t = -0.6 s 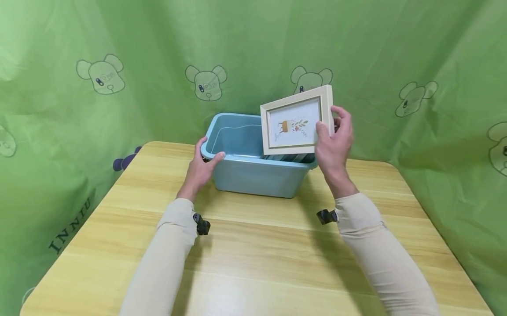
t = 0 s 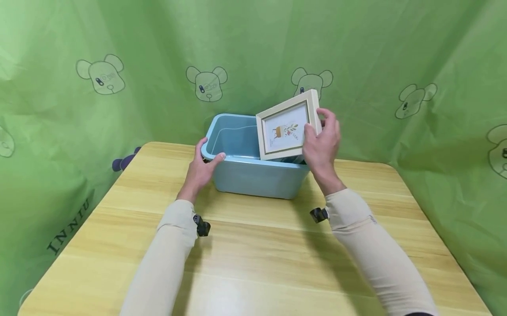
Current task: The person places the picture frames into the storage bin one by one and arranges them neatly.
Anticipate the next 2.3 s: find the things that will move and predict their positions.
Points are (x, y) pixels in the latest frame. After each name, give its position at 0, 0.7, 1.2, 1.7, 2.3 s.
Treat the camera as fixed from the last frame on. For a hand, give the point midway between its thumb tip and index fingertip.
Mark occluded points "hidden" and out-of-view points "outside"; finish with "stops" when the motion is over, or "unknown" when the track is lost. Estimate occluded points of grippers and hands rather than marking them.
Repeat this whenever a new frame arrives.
cream picture frame with deer illustration: (288, 127) (276, 131) (272, 137) (270, 140) (267, 142)
right hand: (325, 118) (305, 114) (297, 118) (295, 123) (291, 127)

